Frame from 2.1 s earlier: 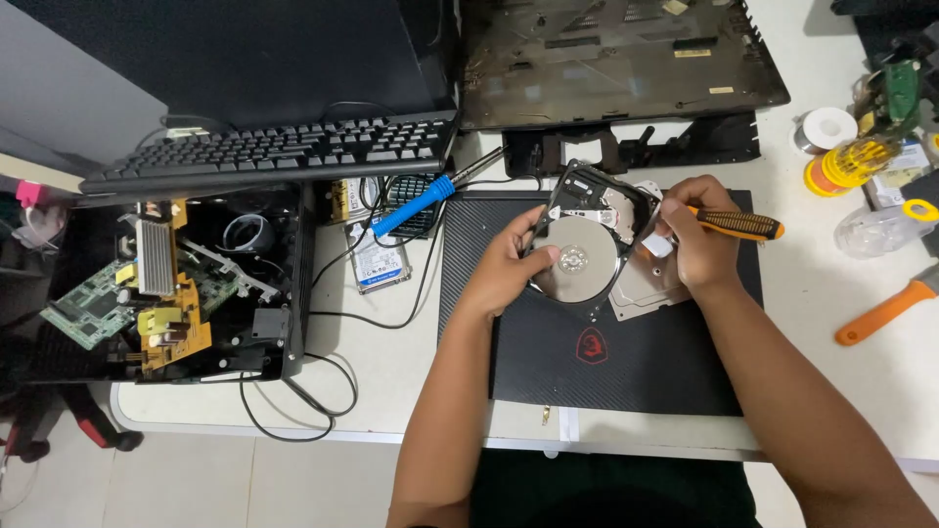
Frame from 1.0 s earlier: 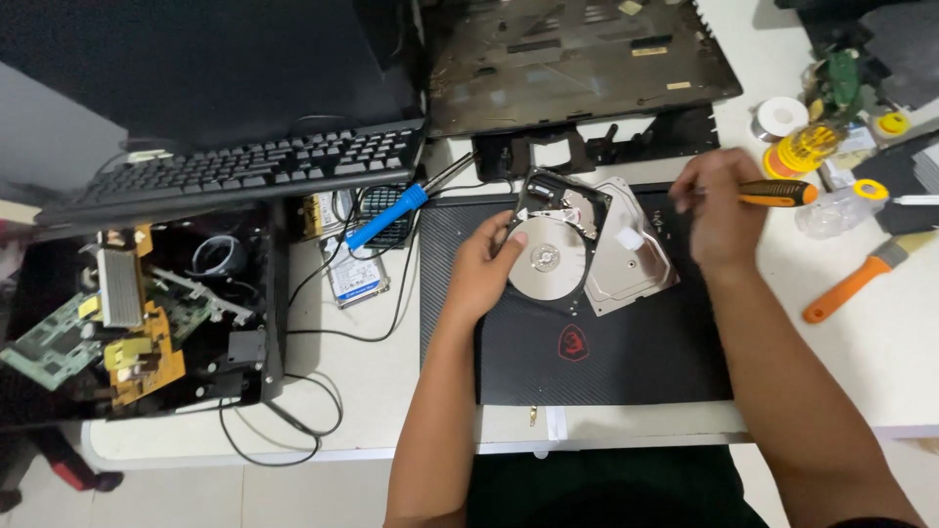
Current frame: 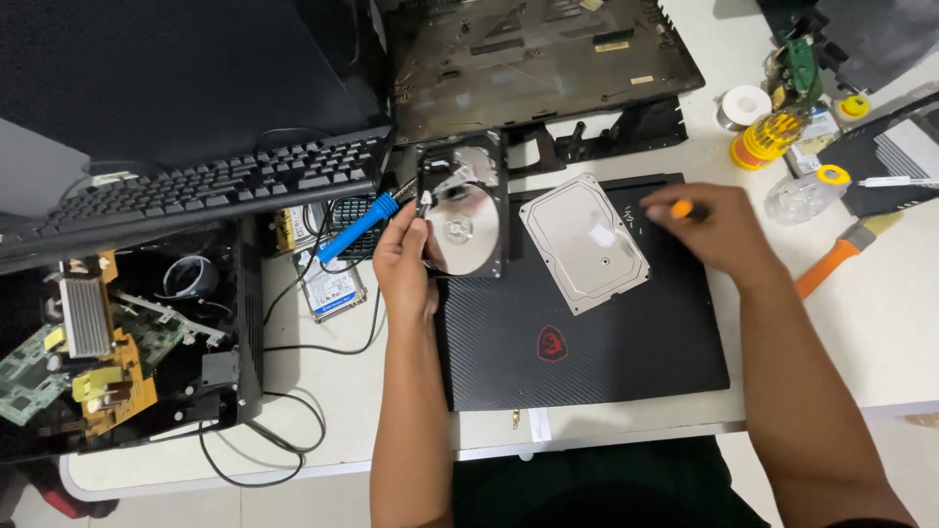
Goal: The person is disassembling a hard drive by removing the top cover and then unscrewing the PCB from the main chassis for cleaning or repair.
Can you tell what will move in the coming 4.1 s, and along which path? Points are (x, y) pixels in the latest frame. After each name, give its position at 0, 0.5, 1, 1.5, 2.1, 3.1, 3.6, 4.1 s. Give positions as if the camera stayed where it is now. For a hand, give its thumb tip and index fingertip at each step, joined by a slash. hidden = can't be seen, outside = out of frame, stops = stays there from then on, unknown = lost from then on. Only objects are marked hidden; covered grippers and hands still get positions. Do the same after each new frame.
open hard drive chassis with silver platter: (462, 205) (487, 224) (520, 248) (518, 243) (512, 242) (470, 207) stops
silver metal hard drive cover: (584, 243) (584, 243) (584, 243) (584, 243) (584, 243) (584, 243) (582, 245) (548, 291)
orange and black screwdriver: (684, 210) (671, 222) (914, 122) (853, 129) (820, 133) (727, 169) (584, 181) (581, 186)
left hand: (420, 222)/(419, 202) (439, 229)/(433, 208) (477, 238)/(477, 219) (474, 237)/(473, 217) (470, 237)/(469, 217) (433, 228)/(427, 208) stops
right hand: (651, 212)/(646, 200) (658, 223)/(652, 194) (868, 119)/(868, 111) (821, 142)/(822, 113) (794, 151)/(807, 125) (700, 177)/(688, 169) (576, 202)/(571, 177) (578, 203)/(569, 179)

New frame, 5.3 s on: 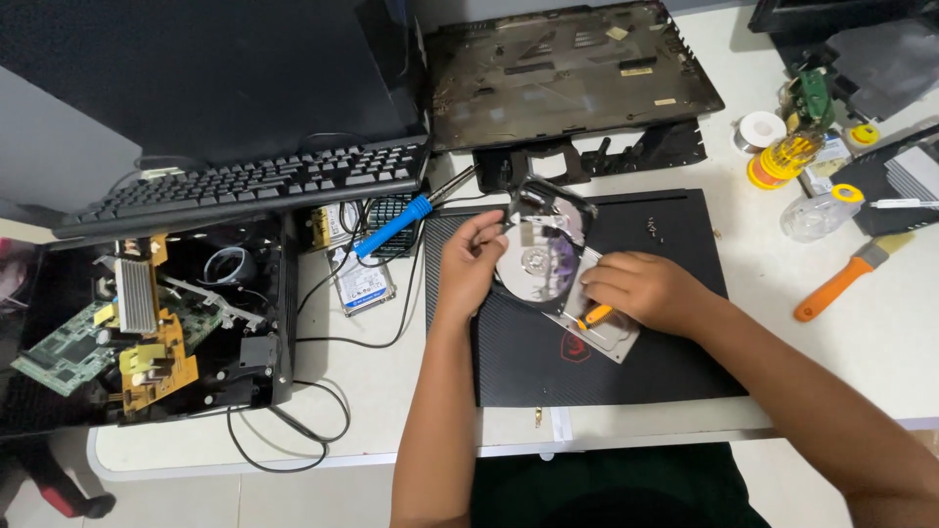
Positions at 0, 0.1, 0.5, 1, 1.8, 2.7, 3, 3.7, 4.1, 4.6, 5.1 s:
open hard drive chassis with silver platter: (541, 246) (547, 251) (556, 278) stops
silver metal hard drive cover: (603, 309) (608, 312) (623, 315) (619, 307) stops
orange and black screwdriver: (599, 314) (608, 323) (636, 328) (604, 246) (637, 251) (635, 256) (656, 220) (639, 222) (628, 229) (606, 227) (595, 223)
left hand: (503, 240)/(497, 213) (509, 248)/(504, 217) (527, 245)/(508, 224) (563, 277)/(571, 260) (560, 261)/(561, 259) (563, 265)/(556, 235) (500, 232)/(493, 214) (521, 246)/(505, 218) stops
right hand: (592, 318)/(592, 295) (598, 312)/(604, 298) (633, 318)/(606, 303) (576, 267)/(579, 255) (609, 251)/(611, 244) (599, 263)/(601, 249) (644, 217)/(630, 223) (609, 225)/(609, 234) (593, 233)/(599, 235) (586, 245)/(604, 195) (581, 237)/(583, 200)

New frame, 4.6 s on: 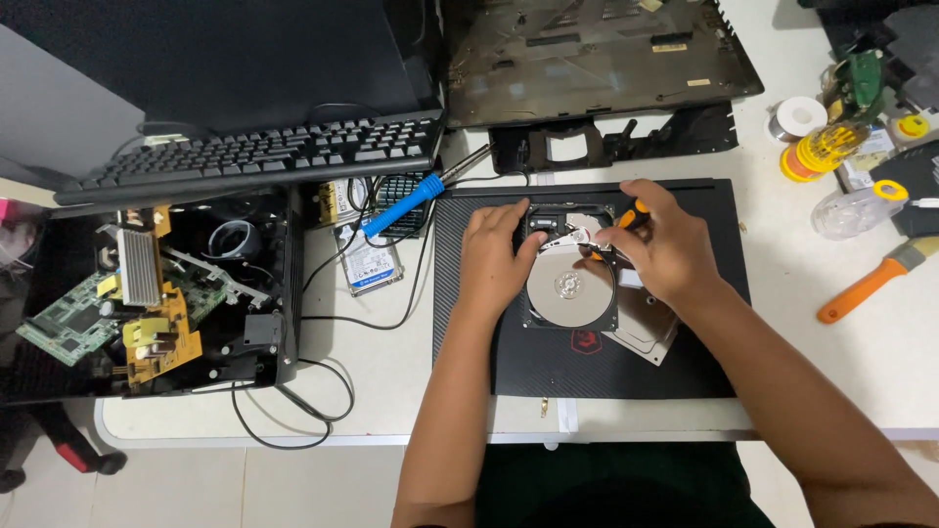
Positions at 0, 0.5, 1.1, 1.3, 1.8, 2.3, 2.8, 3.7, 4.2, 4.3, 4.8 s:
right hand: (608, 235)/(632, 182) (605, 228)/(610, 187) (606, 224)/(604, 200) (606, 233)/(606, 207) (618, 224)/(610, 208) (611, 235)/(624, 233) (619, 235)/(632, 234) (625, 226)/(642, 243) (625, 239)/(633, 250) (619, 242)/(626, 252) (619, 240)/(637, 257)

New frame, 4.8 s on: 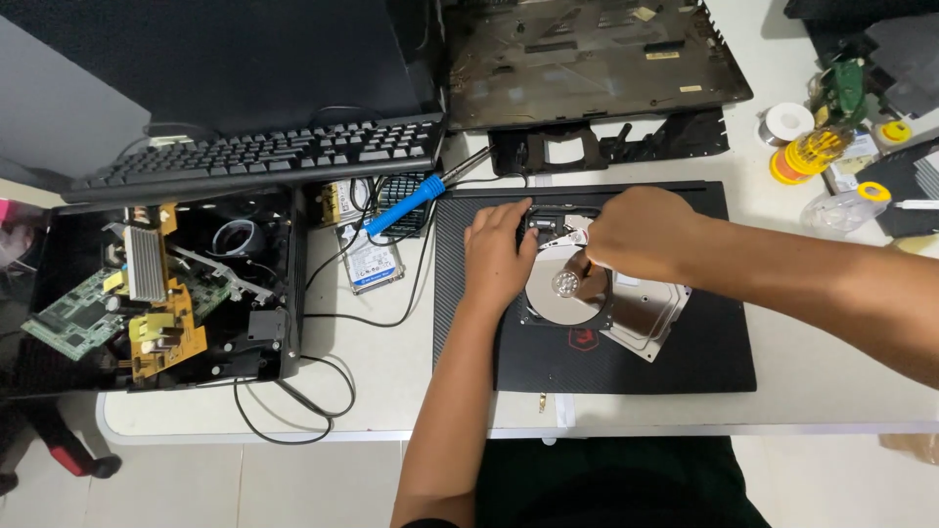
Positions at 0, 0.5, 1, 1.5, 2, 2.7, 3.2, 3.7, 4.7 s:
right hand: (619, 239)/(636, 255) (612, 221)/(622, 239) (622, 237)/(629, 239) (624, 236)/(640, 236) (622, 233)/(637, 237) (624, 225)/(639, 240) (614, 231)/(626, 245) (621, 234)/(624, 240) (597, 217)/(609, 180)

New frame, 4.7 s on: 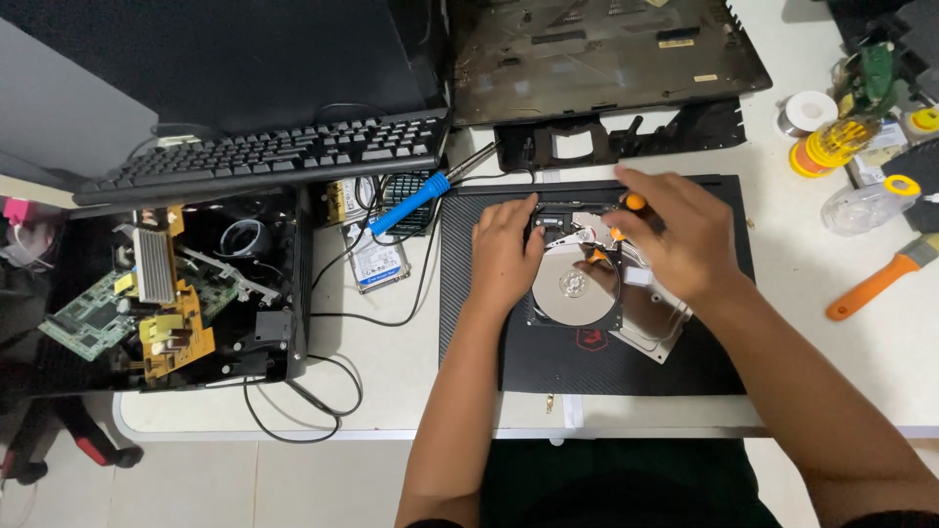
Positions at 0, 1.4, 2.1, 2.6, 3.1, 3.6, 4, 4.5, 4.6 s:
orange and black screwdriver: (627, 216) (629, 219) (632, 223) (641, 221) (659, 193) (605, 181) (597, 189) (592, 185) (587, 191)
left hand: (538, 230)/(533, 197) (537, 230)/(533, 197) (538, 230)/(534, 198) (538, 230)/(534, 198) (539, 230)/(534, 197) (537, 233)/(554, 211) (536, 237)/(560, 222) (546, 219)/(547, 196) (551, 214)/(559, 190)
right hand: (605, 217)/(618, 178) (623, 230)/(622, 197) (634, 224)/(632, 200) (636, 219)/(645, 199) (677, 188)/(670, 160) (620, 174)/(615, 154) (609, 182)/(603, 163) (586, 179)/(590, 156) (584, 189)/(579, 171)

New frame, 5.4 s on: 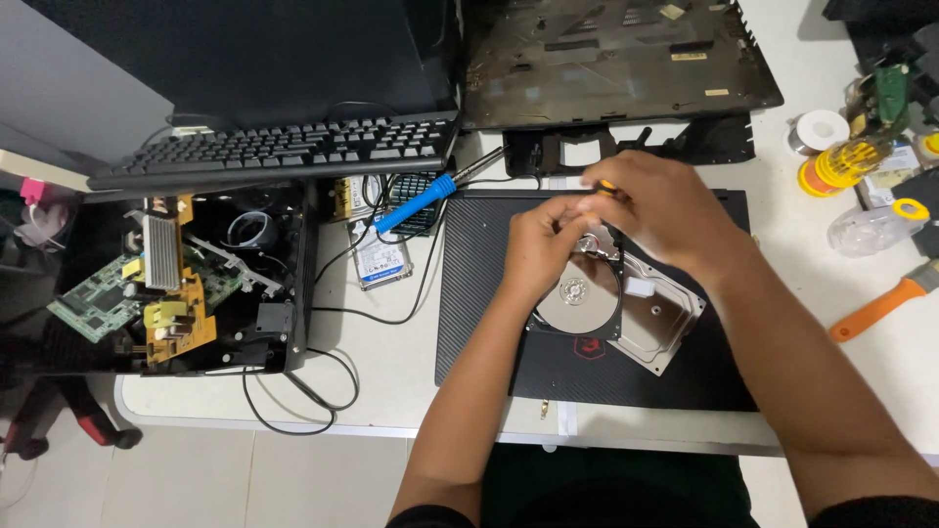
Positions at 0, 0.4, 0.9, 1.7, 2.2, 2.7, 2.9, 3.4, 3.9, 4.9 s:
orange and black screwdriver: (603, 189) hidden hidden hidden hidden hidden hidden hidden hidden (548, 255)
left hand: (598, 222)/(594, 204) (549, 219)/(551, 186) (543, 218)/(551, 209) (541, 215)/(549, 208) (544, 215)/(552, 212) (544, 216)/(552, 212) (543, 213)/(553, 210) (543, 214)/(552, 210) (532, 215)/(543, 198) (536, 239)/(545, 206)
right hand: (585, 199)/(591, 183) (597, 214)/(604, 207) (568, 206)/(593, 222) (565, 202)/(588, 222) (594, 217)/(602, 199) (590, 205)/(613, 224) (582, 222)/(606, 233) (610, 209)/(622, 196) (599, 225)/(607, 219) (560, 255)/(586, 251)

